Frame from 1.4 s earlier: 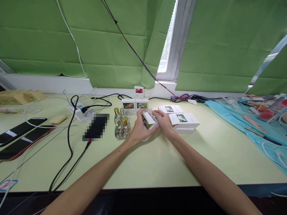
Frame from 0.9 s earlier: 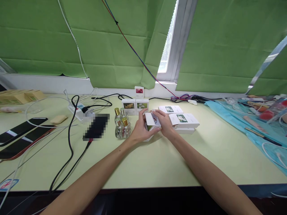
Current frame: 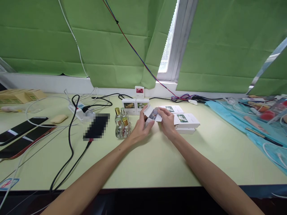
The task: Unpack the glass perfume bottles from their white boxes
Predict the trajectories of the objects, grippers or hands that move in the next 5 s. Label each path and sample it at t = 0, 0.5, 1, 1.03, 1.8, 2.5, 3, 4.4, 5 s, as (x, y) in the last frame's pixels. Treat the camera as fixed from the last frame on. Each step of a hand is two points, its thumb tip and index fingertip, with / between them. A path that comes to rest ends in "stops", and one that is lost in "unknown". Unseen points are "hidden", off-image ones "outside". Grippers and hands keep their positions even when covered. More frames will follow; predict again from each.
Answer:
left hand: (154, 121)/(148, 106) (152, 117)/(151, 111) (145, 113)/(143, 106) (145, 113)/(142, 106) (143, 113)/(143, 105) (146, 113)/(148, 110) (147, 113)/(147, 111) (146, 112)/(146, 118) (147, 112)/(146, 118)

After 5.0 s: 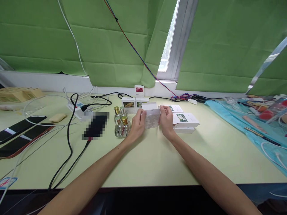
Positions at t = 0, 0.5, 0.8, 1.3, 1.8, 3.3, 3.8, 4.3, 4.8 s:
left hand: (146, 111)/(146, 117) (146, 111)/(146, 111) (146, 112)/(148, 109) (147, 111)/(150, 110) (147, 112)/(151, 111) (149, 113)/(149, 113) (150, 113)/(141, 107) (149, 114)/(143, 112) (149, 114)/(146, 113)
right hand: (161, 105)/(159, 108) (159, 105)/(159, 109) (158, 106)/(159, 108) (156, 107)/(159, 108) (156, 108)/(159, 108) stops

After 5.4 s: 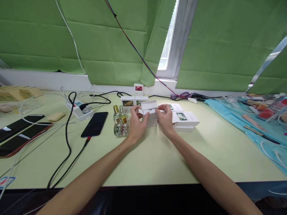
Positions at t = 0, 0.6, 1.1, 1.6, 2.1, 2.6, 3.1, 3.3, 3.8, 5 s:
left hand: (149, 113)/(141, 108) (149, 112)/(142, 109) (149, 113)/(144, 107) (149, 113)/(149, 109) (147, 112)/(150, 109) (147, 112)/(144, 104) (147, 111)/(142, 102) (147, 111)/(142, 101) (147, 111)/(142, 101) (147, 112)/(143, 103)

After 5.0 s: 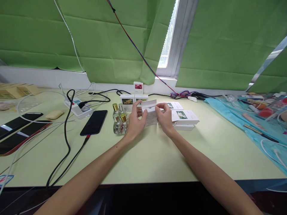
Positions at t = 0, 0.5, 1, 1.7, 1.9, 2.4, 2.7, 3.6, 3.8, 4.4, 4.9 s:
left hand: (147, 110)/(143, 101) (147, 110)/(143, 101) (145, 110)/(143, 102) (146, 110)/(144, 102) (145, 112)/(144, 102) (146, 107)/(143, 102) (144, 106)/(143, 103) (144, 107)/(145, 108) stops
right hand: (156, 106)/(157, 107) (156, 106)/(157, 107) (156, 106)/(156, 107) (156, 106)/(156, 107) (156, 105)/(157, 108) (160, 101)/(156, 109) (155, 104)/(155, 109) stops

